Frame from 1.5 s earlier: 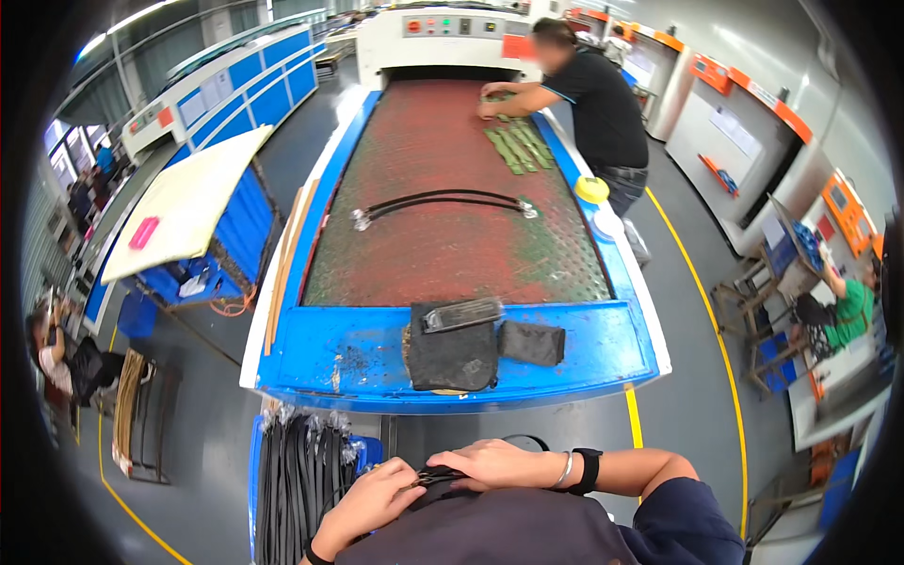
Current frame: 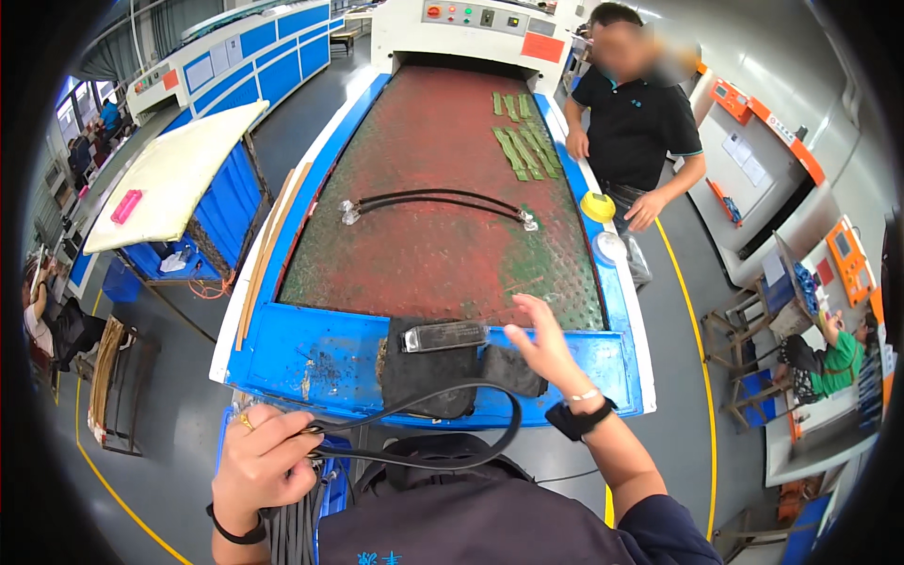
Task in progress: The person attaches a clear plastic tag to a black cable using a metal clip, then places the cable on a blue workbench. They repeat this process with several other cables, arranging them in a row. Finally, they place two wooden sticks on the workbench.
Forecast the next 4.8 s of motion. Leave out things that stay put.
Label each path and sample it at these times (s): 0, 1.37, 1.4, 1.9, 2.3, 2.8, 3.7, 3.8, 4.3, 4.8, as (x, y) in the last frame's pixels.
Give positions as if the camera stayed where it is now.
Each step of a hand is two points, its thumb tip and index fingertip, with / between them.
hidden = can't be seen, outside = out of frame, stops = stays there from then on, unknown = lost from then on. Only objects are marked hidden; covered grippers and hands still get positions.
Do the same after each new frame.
black strap with metal clips: (511, 407) (549, 450) (550, 452) (543, 471) (541, 467) (541, 466) (466, 442) (465, 444) (558, 407) (394, 269)
clear plastic applicator box with black tip: (445, 336) (607, 386) (598, 394) (565, 412) (557, 409) (563, 408) (564, 418) (561, 420) (628, 386) (463, 344)
left hand: (297, 456)/(312, 441) (391, 448)/(411, 435) (396, 450)/(416, 438) (414, 464)/(429, 454) (419, 465)/(431, 452) (414, 460)/(429, 447) (423, 479)/(424, 460) (427, 479)/(423, 461) (387, 477)/(393, 458) (250, 444)/(250, 439)
right hand: (507, 333)/(515, 301) (675, 399)/(669, 334) (668, 408)/(664, 341) (641, 426)/(637, 355) (633, 426)/(634, 351) (635, 442)/(648, 363) (646, 428)/(640, 347) (644, 433)/(637, 349) (699, 388)/(675, 327) (478, 353)/(494, 321)

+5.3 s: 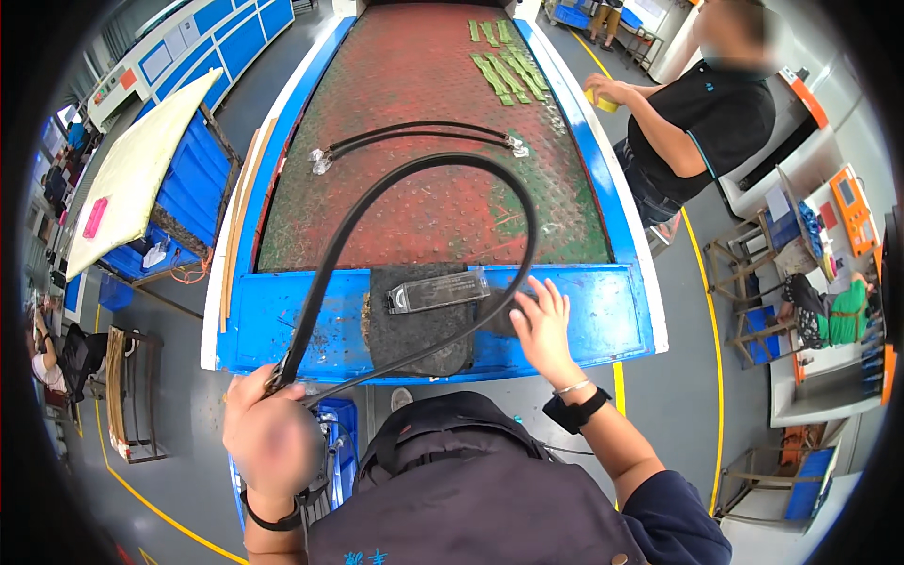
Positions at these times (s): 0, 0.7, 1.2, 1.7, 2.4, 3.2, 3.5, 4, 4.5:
black strap with metal clips: (473, 161) (612, 189) (655, 228) (651, 247) (586, 386) (510, 419) (505, 427) (590, 440) (592, 414)
left hand: (300, 414)/(291, 388) (391, 394)/(399, 374) (415, 409)/(430, 391) (422, 414)/(434, 393) (335, 441)/(356, 431) (366, 471)/(383, 464) (366, 478)/(387, 478) (332, 471)/(350, 467) (333, 437)/(340, 434)
right hand: (513, 316)/(521, 296) (554, 426)/(543, 400) (485, 435)/(470, 396) (493, 443)/(477, 401) (533, 329)/(534, 304) (527, 431)/(486, 435) (522, 428)/(479, 436) (589, 299)/(588, 268) (510, 332)/(505, 314)

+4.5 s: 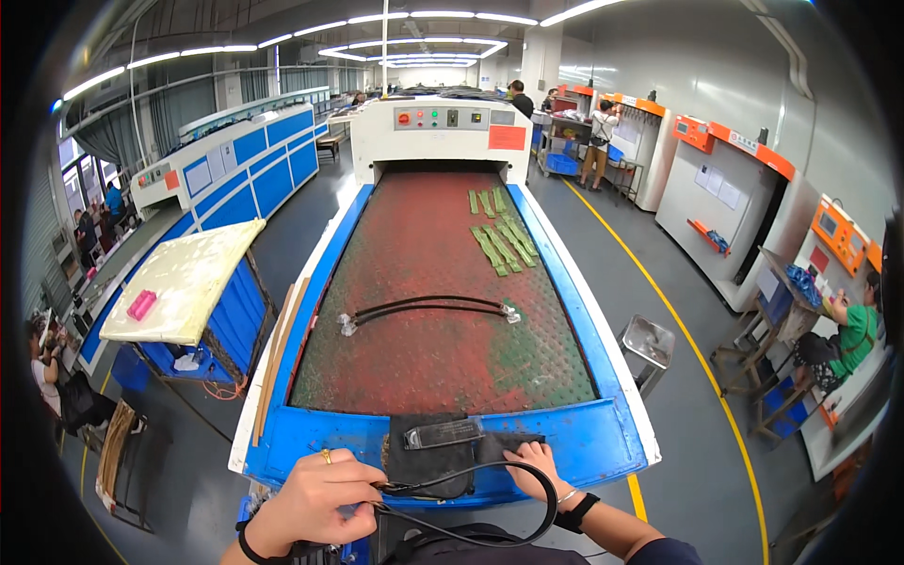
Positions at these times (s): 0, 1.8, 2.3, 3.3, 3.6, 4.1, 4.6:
black strap with metal clips: (549, 494) (534, 561) (431, 332) (349, 322) (323, 328) (428, 355) (477, 393)
clear plastic applicator box with black tip: (442, 434) (442, 434) (442, 434) (444, 435) (445, 434) (551, 429) (483, 472)
left hand: (367, 505)/(373, 502) (386, 523)/(404, 519) (308, 468)/(318, 476) (289, 482)/(286, 467) (261, 482)/(259, 466) (342, 479)/(346, 463) (406, 503)/(413, 490)
right hand: (511, 467)/(506, 453) (514, 525)/(478, 496) (506, 459)/(513, 448) (473, 445)/(476, 412) (468, 450)/(473, 422) (642, 408)/(613, 375) (594, 465)/(580, 394)

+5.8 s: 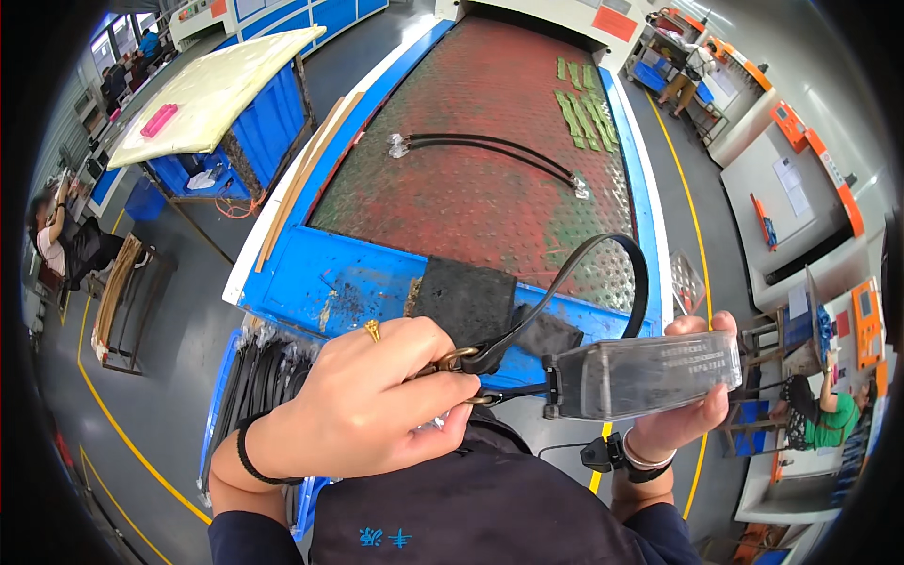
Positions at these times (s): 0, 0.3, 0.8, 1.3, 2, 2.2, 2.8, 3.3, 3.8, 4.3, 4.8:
black strap with metal clips: (626, 242) (633, 250) (604, 239) (377, 173) (434, 163) (450, 157) (520, 142) (662, 151) (669, 145) (666, 160) (592, 209)
clear plastic applicator box with black tip: (644, 376) (621, 391) (684, 373) (502, 291) (482, 290) stops
left hand: (444, 404)/(471, 385) (440, 413)/(474, 397) (416, 386)/(427, 366) (270, 338)/(272, 344) (308, 317)/(305, 306) (316, 294)/(310, 281) (373, 299)/(367, 277) (468, 386)/(477, 375) (468, 388)/(486, 377) (472, 380)/(488, 368) (418, 342)/(417, 327)
right hand: (729, 388)/(715, 304) (708, 399)/(697, 309) (747, 372)/(733, 302) (531, 302)/(540, 275) (517, 347)/(528, 341) (511, 340)/(524, 329) (549, 380)/(556, 354) (511, 432)/(507, 406) (515, 443)/(513, 415) (537, 453)/(527, 394) (542, 358)/(547, 341)

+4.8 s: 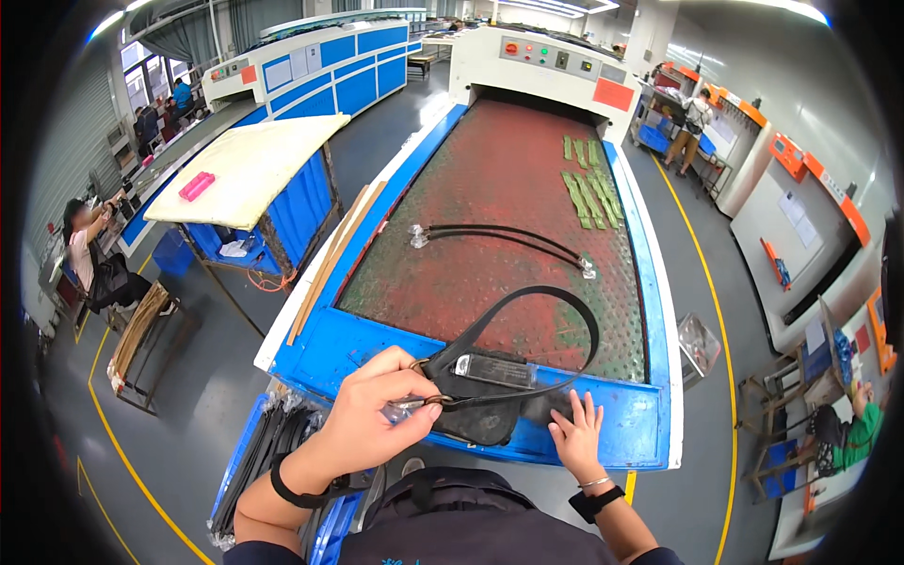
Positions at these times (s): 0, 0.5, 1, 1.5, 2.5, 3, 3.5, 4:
black strap with metal clips: (572, 299) (574, 345) (590, 357) (577, 305) (630, 333) (625, 331) (622, 330) (552, 314)
left hand: (434, 411)/(433, 399) (447, 430)/(446, 418) (467, 450)/(469, 439) (435, 438)/(443, 425) (457, 457)/(470, 443) (463, 456)/(470, 445) (454, 452)/(464, 437) (391, 401)/(387, 405)
right hand: (553, 427)/(557, 412) (571, 460)/(565, 436) (533, 480)/(516, 452) (569, 430)/(569, 413) (544, 480)/(528, 449) (539, 482)/(522, 447) (582, 453)/(573, 416) (557, 429)/(567, 412)

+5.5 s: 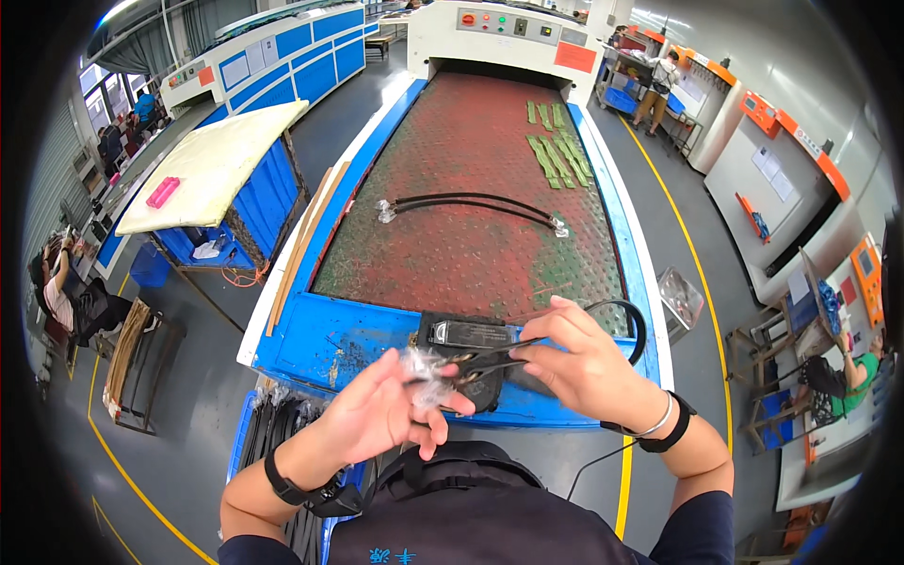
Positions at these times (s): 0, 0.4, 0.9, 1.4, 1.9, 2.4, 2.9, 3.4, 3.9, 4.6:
black strap with metal clips: (633, 314) (636, 311) (525, 278) (467, 267) (458, 242) (572, 303) (561, 309) (557, 307) (571, 302) (575, 301)
clear plastic applicator box with black tip: (470, 335) (470, 335) (470, 335) (472, 338) (559, 323) (580, 374) (561, 382) (564, 387) (578, 383) (641, 385)
left hand: (402, 356)/(451, 375) (448, 409)/(447, 379) (378, 369)/(375, 359) (291, 383)/(288, 369) (296, 371)/(290, 360) (429, 405)/(434, 392) (438, 415)/(438, 404) (432, 416)/(438, 404) (435, 424)/(440, 405) (428, 419)/(429, 402)
right hand: (531, 371)/(524, 358) (530, 368)/(522, 355) (542, 418)/(543, 378) (498, 365)/(504, 328) (614, 321)/(589, 307) (656, 401)/(662, 312) (639, 411)/(647, 318) (636, 420)/(657, 325) (663, 400)/(659, 318) (717, 406)/(712, 326)

